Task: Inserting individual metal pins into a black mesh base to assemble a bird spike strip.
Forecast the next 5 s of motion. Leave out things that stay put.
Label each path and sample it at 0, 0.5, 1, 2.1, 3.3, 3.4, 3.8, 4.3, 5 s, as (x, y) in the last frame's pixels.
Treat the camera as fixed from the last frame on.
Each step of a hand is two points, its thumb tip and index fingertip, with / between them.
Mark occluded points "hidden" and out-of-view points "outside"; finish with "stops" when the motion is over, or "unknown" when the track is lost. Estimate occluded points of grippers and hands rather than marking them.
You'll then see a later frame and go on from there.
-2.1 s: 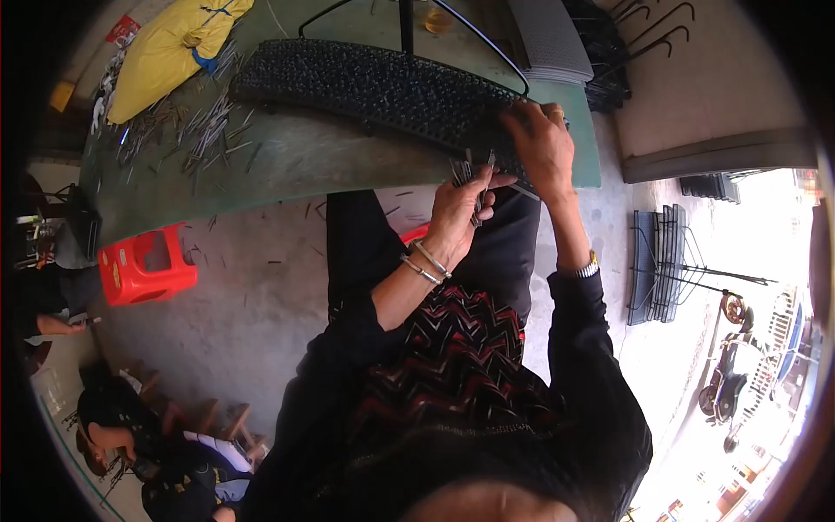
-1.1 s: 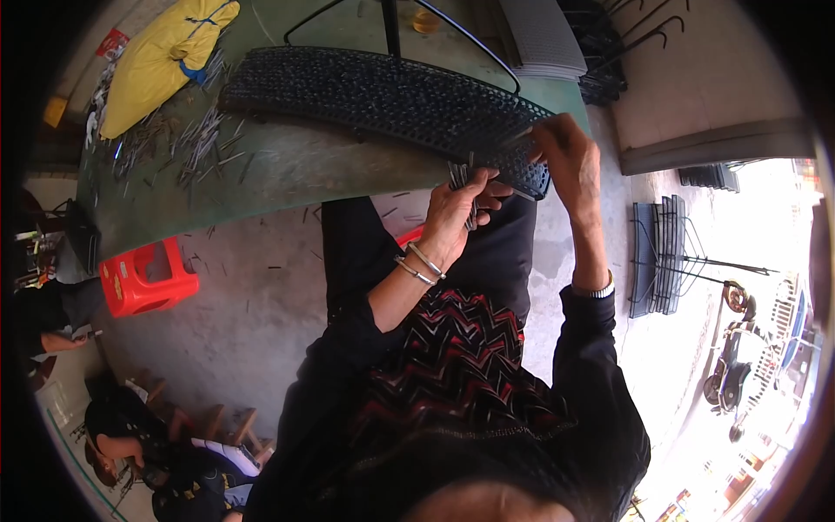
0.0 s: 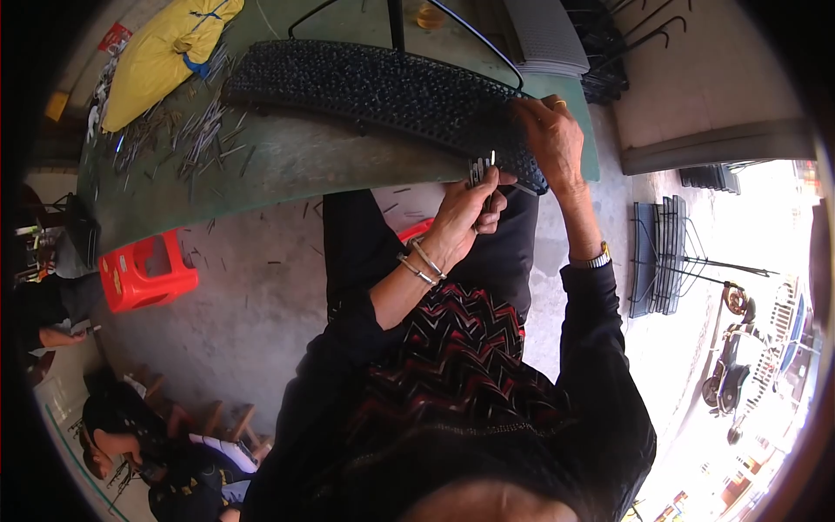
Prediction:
small bunch of metal pins: (483, 175) (479, 177) (471, 180) (464, 177) (460, 179) (462, 179) (460, 177) (472, 183) (473, 177)
left hand: (496, 167)/(513, 184) (497, 172)/(510, 185) (488, 172)/(496, 180) (484, 170)/(493, 173) (483, 170)/(489, 173) (484, 170)/(491, 173) (478, 163)/(493, 168) (488, 169)/(501, 182) (489, 168)/(503, 185)
right hand: (522, 111)/(520, 99) (520, 149)/(518, 146) (530, 109)/(532, 106) (512, 101)/(517, 98) (495, 164)/(492, 163) (497, 164)/(493, 163) (523, 144)/(521, 142) (531, 109)/(530, 105) (527, 119)/(522, 111)

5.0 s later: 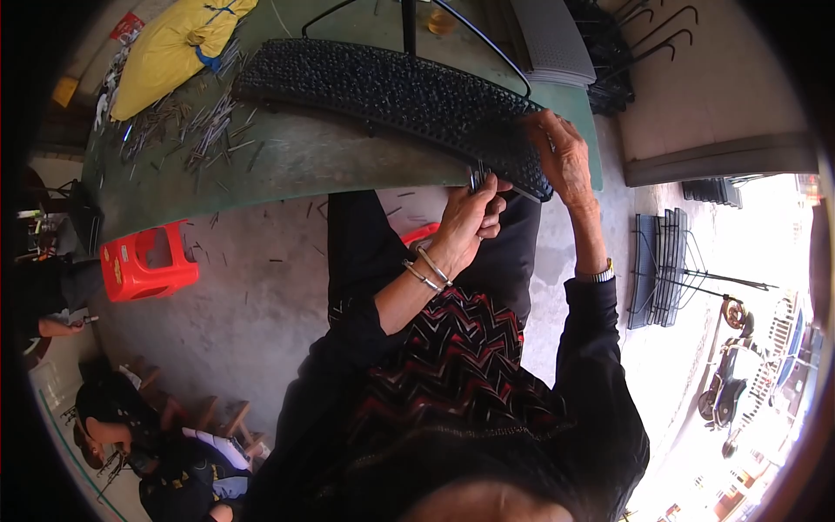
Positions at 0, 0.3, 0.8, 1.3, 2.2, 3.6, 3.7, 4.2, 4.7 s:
right hand: (535, 127)/(529, 118) (530, 120)/(530, 111) (529, 118)/(527, 110) (523, 133)/(525, 119) (528, 116)/(529, 115) (507, 123)/(507, 110) (508, 132)/(509, 119) (535, 110)/(534, 105) (512, 123)/(511, 112)

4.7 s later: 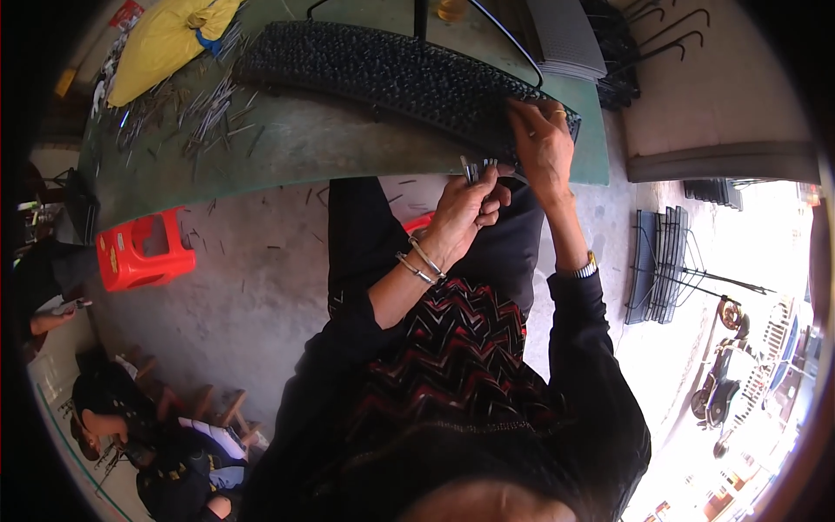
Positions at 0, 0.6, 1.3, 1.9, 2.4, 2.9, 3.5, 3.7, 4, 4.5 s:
small bunch of metal pins: (475, 171) (478, 173) (480, 180) (481, 181) (480, 181) (478, 181) (485, 177) (487, 177) (489, 178) (492, 169)
left hand: (493, 165)/(508, 173) (502, 166)/(515, 177) (499, 173)/(515, 186) (502, 174)/(519, 186) (501, 174)/(519, 186) (497, 174)/(514, 189) (504, 173)/(521, 182) (503, 172)/(521, 184) (508, 176)/(524, 189) (510, 168)/(520, 182)
right hand: (520, 113)/(520, 102) (519, 159)/(513, 158) (549, 108)/(548, 103) (547, 112)/(549, 100) (544, 114)/(537, 107) (546, 111)/(541, 106) (530, 116)/(526, 106) (531, 120)/(528, 108) (517, 172)/(513, 162) (560, 117)/(563, 114)

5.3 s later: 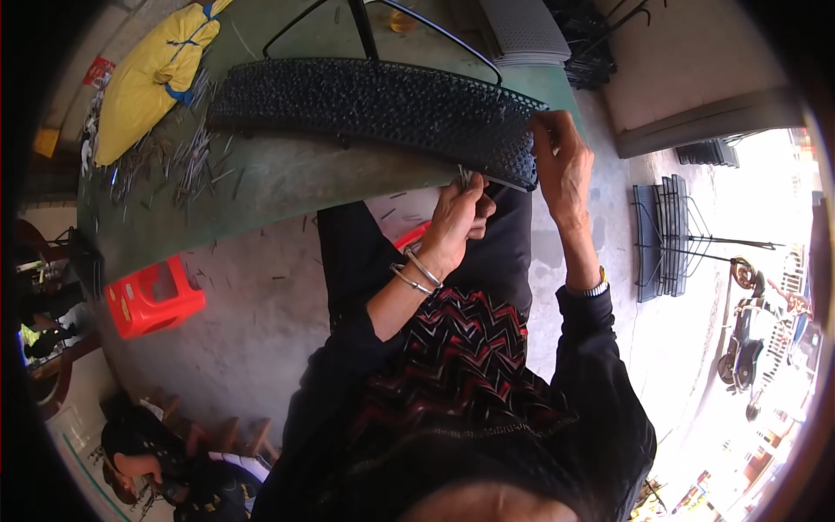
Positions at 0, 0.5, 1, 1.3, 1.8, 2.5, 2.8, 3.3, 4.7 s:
small bunch of metal pins: (466, 179) (468, 180) (464, 183) (465, 189) (465, 185) (449, 186) (442, 187) (447, 187) (459, 188)
left hand: (481, 174)/(495, 184) (486, 176)/(503, 188) (485, 180)/(502, 192) (482, 181)/(497, 193) (484, 179)/(503, 190) (460, 176)/(478, 186) (461, 180)/(481, 184) (458, 178)/(480, 189) (474, 185)/(492, 196)
right hand: (535, 125)/(537, 120) (522, 109)/(524, 105) (497, 160)/(495, 155) (530, 129)/(530, 126) (504, 130)/(505, 119) (492, 105)/(494, 103) (468, 116)/(468, 109) (477, 155)/(476, 151) (493, 108)/(497, 108)

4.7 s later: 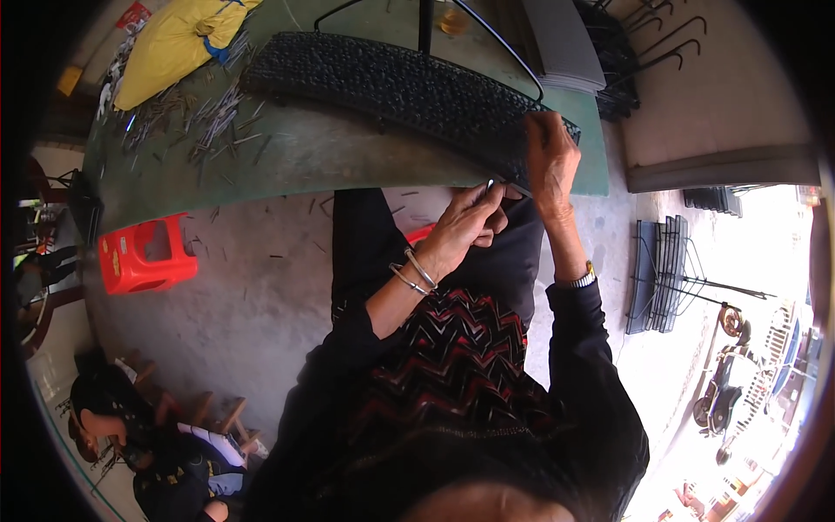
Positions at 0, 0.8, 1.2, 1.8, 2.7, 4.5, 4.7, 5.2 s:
black mesh base with metal frame: (414, 93) (417, 93) (413, 84) (382, 80) stops
left hand: (502, 190)/(516, 203) (484, 193)/(492, 192) (337, 173)/(329, 164) (246, 128)/(224, 110) (177, 102)/(152, 137) (272, 111)/(229, 92) (265, 108)/(227, 95) (254, 94)/(228, 100)
right hand: (530, 121)/(533, 121) (543, 131)/(546, 129) (529, 137)/(531, 129) (528, 161)/(531, 149) (514, 167)/(535, 167) (514, 163)/(524, 153) stops

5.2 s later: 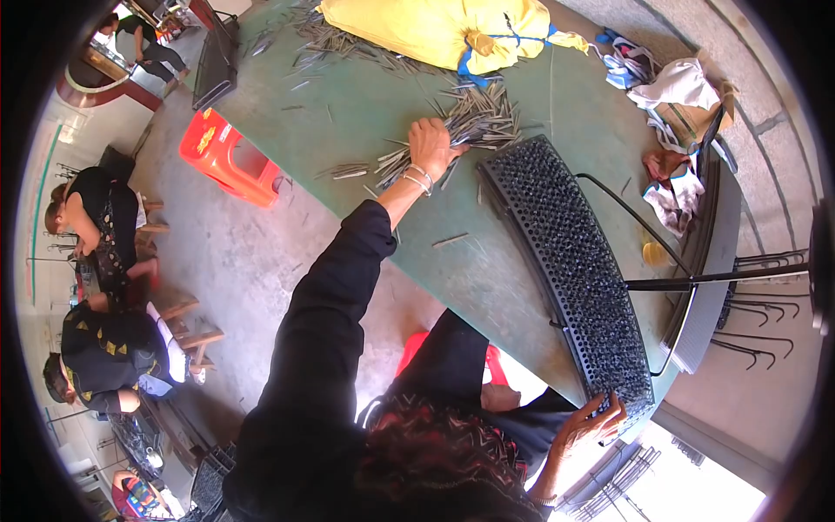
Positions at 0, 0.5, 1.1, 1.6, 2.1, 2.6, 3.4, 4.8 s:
large bunch of metal pins: (450, 134) (453, 129) (445, 111) (488, 178) (484, 180) (483, 184) (458, 179) (448, 181)
left hand: (462, 148)/(436, 128) (463, 143)/(441, 136) (465, 110)/(459, 125) (497, 199)/(485, 178) (501, 193)/(492, 173) (501, 198)/(494, 190) (476, 172)/(484, 177) (471, 171)/(469, 179)
right hand: (603, 397)/(614, 395) (603, 406)/(607, 397) (484, 221)/(510, 197) (473, 166)/(492, 159) (488, 168)/(484, 162) (510, 156)/(496, 155) (478, 155)/(471, 160) (478, 240)/(490, 232)

